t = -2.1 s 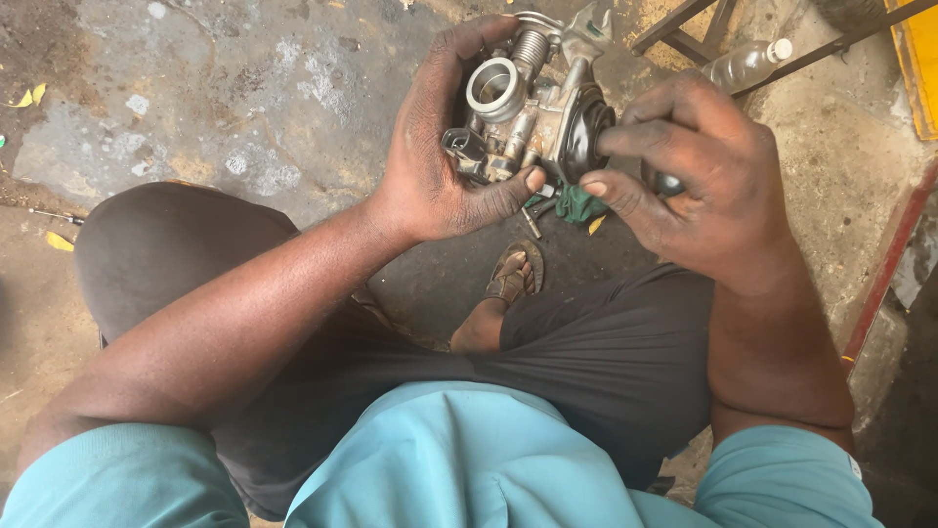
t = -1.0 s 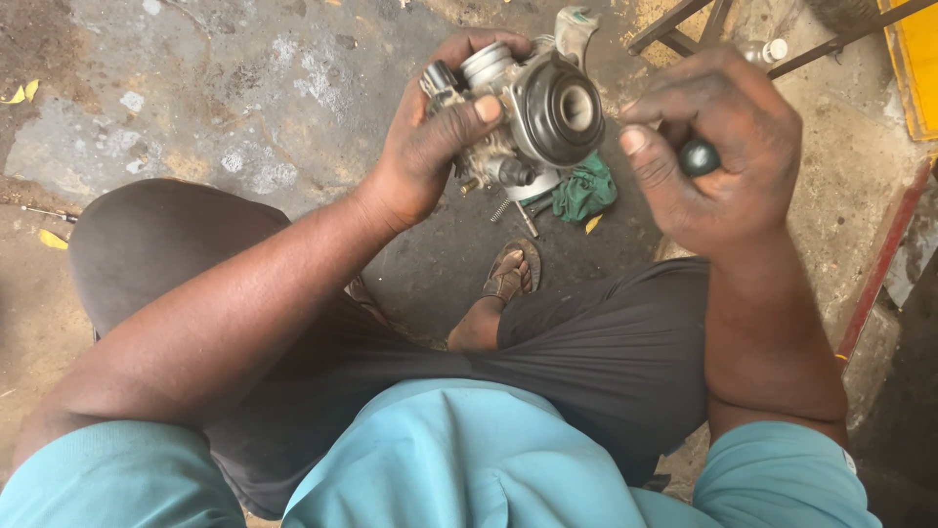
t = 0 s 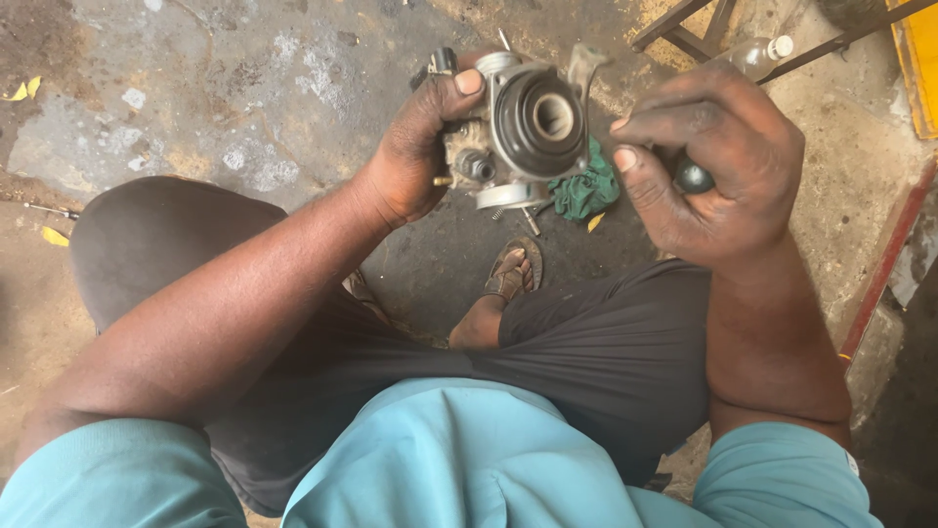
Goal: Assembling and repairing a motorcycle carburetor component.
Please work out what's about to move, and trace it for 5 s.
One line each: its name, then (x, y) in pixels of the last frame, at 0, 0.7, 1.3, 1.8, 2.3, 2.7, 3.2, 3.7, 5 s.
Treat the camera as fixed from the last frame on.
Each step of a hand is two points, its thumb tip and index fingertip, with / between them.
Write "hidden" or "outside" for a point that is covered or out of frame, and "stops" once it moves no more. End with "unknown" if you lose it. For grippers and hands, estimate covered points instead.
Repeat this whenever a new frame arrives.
metal carburetor body: (513, 129) (498, 164) (514, 160) (474, 93) (496, 57) (509, 70) (477, 141) (396, 316) (303, 355)
long coil spring: (498, 214) (498, 214) (498, 214) (498, 214) (558, 147) (610, 88) hidden outside (275, 454)
green-handled screwdriver: (692, 176) (667, 202) (696, 170) (664, 113) (644, 78) (633, 58) outside (699, 518) (398, 378)
left hand: (471, 86)/(527, 79) (484, 71)/(545, 118) (485, 74)/(538, 114) (400, 34)/(462, 34) (449, 10)/(480, 38) (476, 14)/(514, 33) (444, 90)/(484, 98) (346, 298)/(400, 254) (290, 356)/(278, 320)
right hand: (617, 143)/(625, 132) (577, 177)/(583, 166) (631, 132)/(630, 121) (571, 102)/(575, 93) (541, 170)/(548, 162) (599, 83)/(622, 70) (877, 111)/(928, 106) (564, 492)/(616, 472) (349, 383)/(350, 370)

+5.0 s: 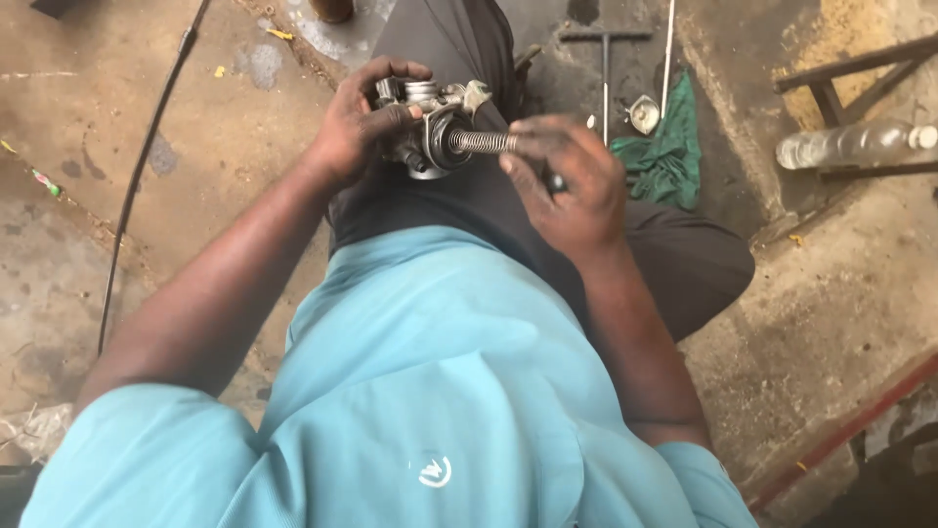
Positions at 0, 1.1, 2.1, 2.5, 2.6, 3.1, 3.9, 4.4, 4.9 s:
metal carburetor body: (428, 129) (470, 150) (449, 109) (454, 107) (452, 110) (444, 121) (447, 136) (449, 125) (449, 120)
long coil spring: (485, 142) (510, 143) (470, 122) (459, 106) (456, 109) (442, 123) (435, 148) (445, 130) (458, 112)
round metal carburetor cap: (642, 113) (642, 113) (642, 113) (642, 113) (642, 113) (642, 113) (649, 132) (708, 72) (581, 71)
green-handled screwdriver: (555, 182) (529, 176) (504, 156) (510, 151) (512, 150) (519, 144) (638, 129) (688, 123) (595, 137)
left hand: (420, 120)/(426, 80) (462, 181)/(472, 112) (445, 128)/(448, 100) (447, 128)/(453, 100) (448, 128)/(453, 99) (433, 141)/(435, 116) (441, 147)/(438, 130) (440, 137)/(441, 116) (445, 125)/(444, 103)
right hand: (504, 160)/(515, 146) (494, 154)/(506, 144) (472, 142)/(492, 119) (464, 128)/(477, 111) (464, 128)/(478, 110) (482, 124)/(499, 99) (634, 153)/(666, 116) (702, 79)/(721, 63) (609, 81)/(609, 71)

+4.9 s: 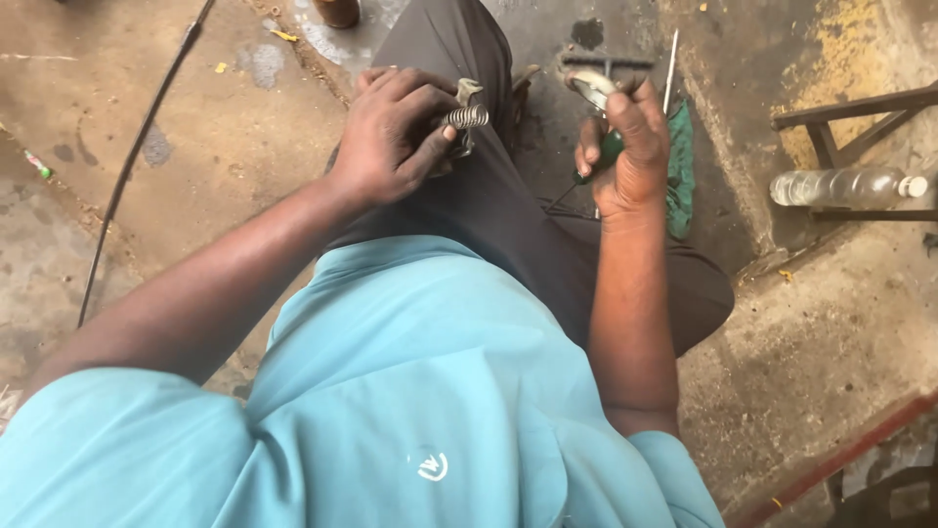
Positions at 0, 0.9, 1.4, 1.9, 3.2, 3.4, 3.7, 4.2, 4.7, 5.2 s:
long coil spring: (466, 117) (470, 113) (481, 110) (483, 109) (477, 117) (479, 118) (472, 125) (469, 115) (469, 76) (478, 89)
round metal carburetor cap: (592, 88) (621, 113) (592, 119) (545, 102) (501, 109) (500, 109) (491, 111) (490, 112) (512, 110) (514, 110)
left hand: (450, 129)/(451, 107) (455, 125)/(455, 105) (462, 121)/(464, 100) (467, 123)/(464, 99) (485, 128)/(475, 104) (483, 128)/(477, 102) (471, 139)/(473, 70) (470, 159)/(479, 46) (464, 107)/(448, 60) (470, 115)/(463, 84)
right hand: (620, 100)/(620, 90) (639, 99)/(618, 107) (610, 102)/(594, 102) (578, 100)/(549, 84) (527, 117)/(511, 108) (522, 121)/(511, 109) (494, 128)/(501, 117) (484, 133)/(502, 121) (531, 116)/(528, 104) (545, 116)/(530, 101)

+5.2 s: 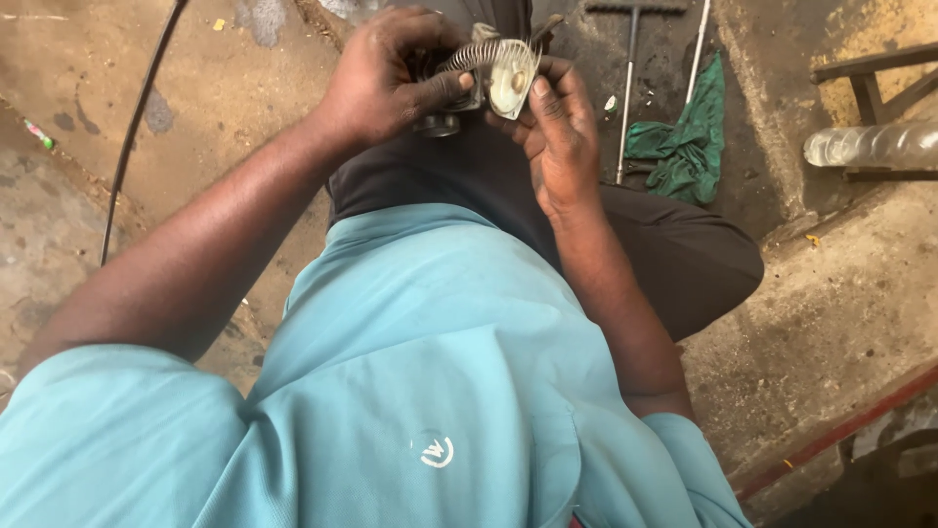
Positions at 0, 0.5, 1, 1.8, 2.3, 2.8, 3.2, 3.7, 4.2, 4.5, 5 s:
metal carburetor body: (444, 88) (451, 94) (454, 95) (455, 95) hidden hidden hidden (459, 105) (440, 74) (440, 94) (441, 130)
long coil spring: (472, 56) (490, 63) (494, 76) (476, 84) hidden hidden hidden hidden hidden hidden hidden
round metal carburetor cap: (511, 78) (579, 55) (546, 54) (511, 66) (531, 83) (506, 107) (517, 103) (517, 101) (497, 94) (491, 87) (484, 110)
left hand: (465, 84)/(456, 50) (454, 93)/(454, 60) (464, 106)/(463, 66) (464, 115)/(460, 72) (465, 113)/(469, 59) (461, 116)/(474, 66) (472, 116)/(485, 59) (473, 104)/(484, 58) (460, 103)/(466, 41) (450, 90)/(467, 27) (445, 88)/(477, 41)
right hand: (544, 83)/(529, 67) (616, 75)/(601, 44) (575, 70)/(561, 37) (520, 90)/(532, 41) (503, 111)/(529, 58) (491, 132)/(519, 82) (499, 126)/(528, 71) (490, 128)/(518, 84) (486, 131)/(510, 81) (480, 118)/(504, 78) (490, 134)/(506, 96)

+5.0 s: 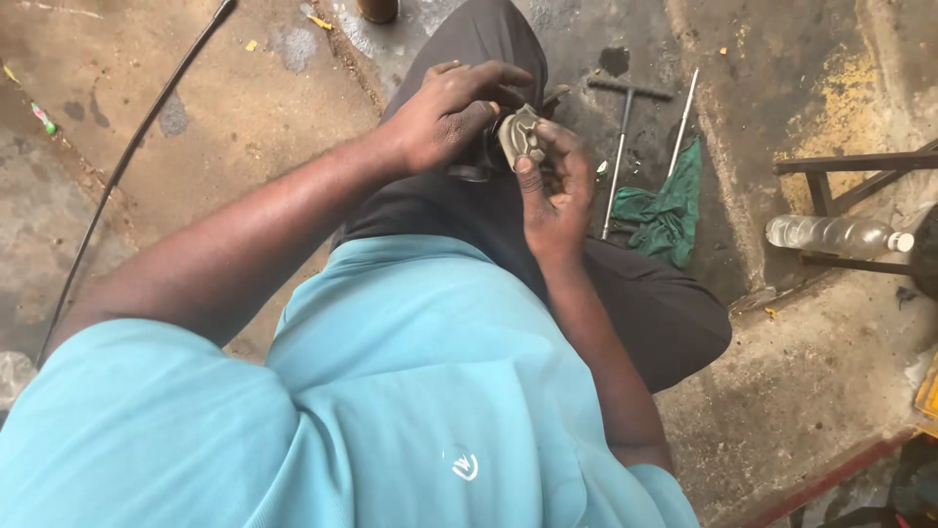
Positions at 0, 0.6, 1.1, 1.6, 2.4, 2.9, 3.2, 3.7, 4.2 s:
metal carburetor body: (476, 150) (498, 131) (497, 134) (499, 133) (497, 133) (504, 130) (502, 131) (502, 127) (512, 126)
long coil spring: hidden (516, 128) (524, 132) (539, 133) (526, 134) (536, 129) (515, 128) (531, 131) hidden
round metal carburetor cap: (519, 138) (540, 126) (545, 140) (599, 129) (561, 126) (556, 126) (539, 123) (560, 120) (546, 123)
left hand: (488, 112)/(523, 76) (521, 155)/(520, 97) (524, 146)/(505, 111) (516, 156)/(506, 123) (515, 157)/(509, 121) (522, 135)/(520, 114) (514, 79)/(518, 72) (526, 147)/(525, 119) (534, 138)/(531, 111)
right hand: (522, 160)/(541, 128) (558, 143)/(557, 116) (558, 152)/(561, 139) (620, 150)/(624, 109) (558, 156)/(585, 107) (558, 149)/(573, 115) (539, 152)/(555, 115) (561, 145)/(573, 107) (549, 146)/(563, 114)

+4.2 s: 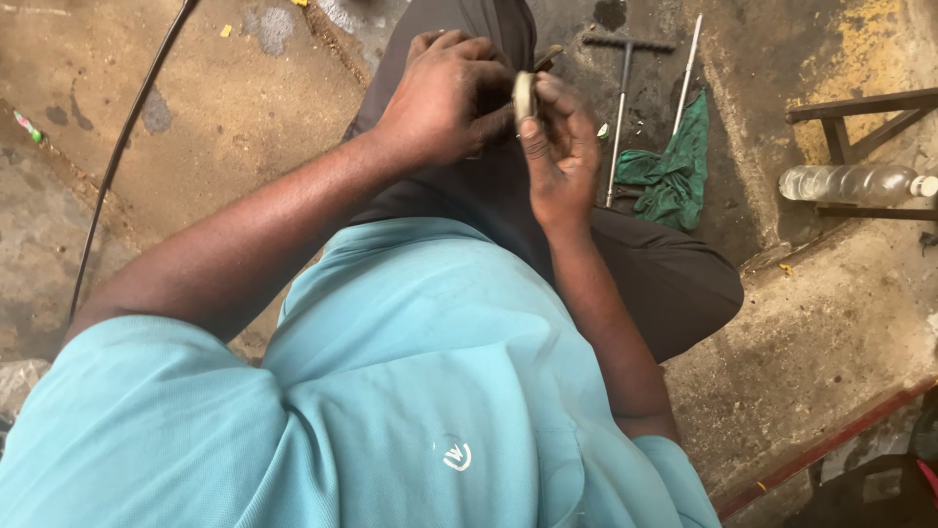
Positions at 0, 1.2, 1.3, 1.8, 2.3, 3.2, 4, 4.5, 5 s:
metal carburetor body: (491, 106) hidden hidden (468, 115) (464, 117) (466, 119) (466, 120) (460, 125) (456, 127)
round metal carburetor cap: (525, 100) (497, 123) (498, 123) (493, 109) (488, 111) (488, 110) (489, 110) (483, 116) (482, 119)
left hand: (515, 117)/(509, 88) (476, 155)/(504, 61) (478, 159)/(503, 61) (480, 148)/(494, 45) (486, 148)/(490, 74) (487, 155)/(492, 64) (488, 149)/(489, 67) (488, 164)/(492, 59) (475, 167)/(493, 63)
right hand: (530, 124)/(542, 88) (489, 144)/(510, 114) (490, 147)/(508, 115) (483, 132)/(504, 97) (487, 133)/(505, 99) (479, 125)/(508, 107) (482, 134)/(510, 80) (485, 155)/(491, 88) (495, 155)/(487, 94)

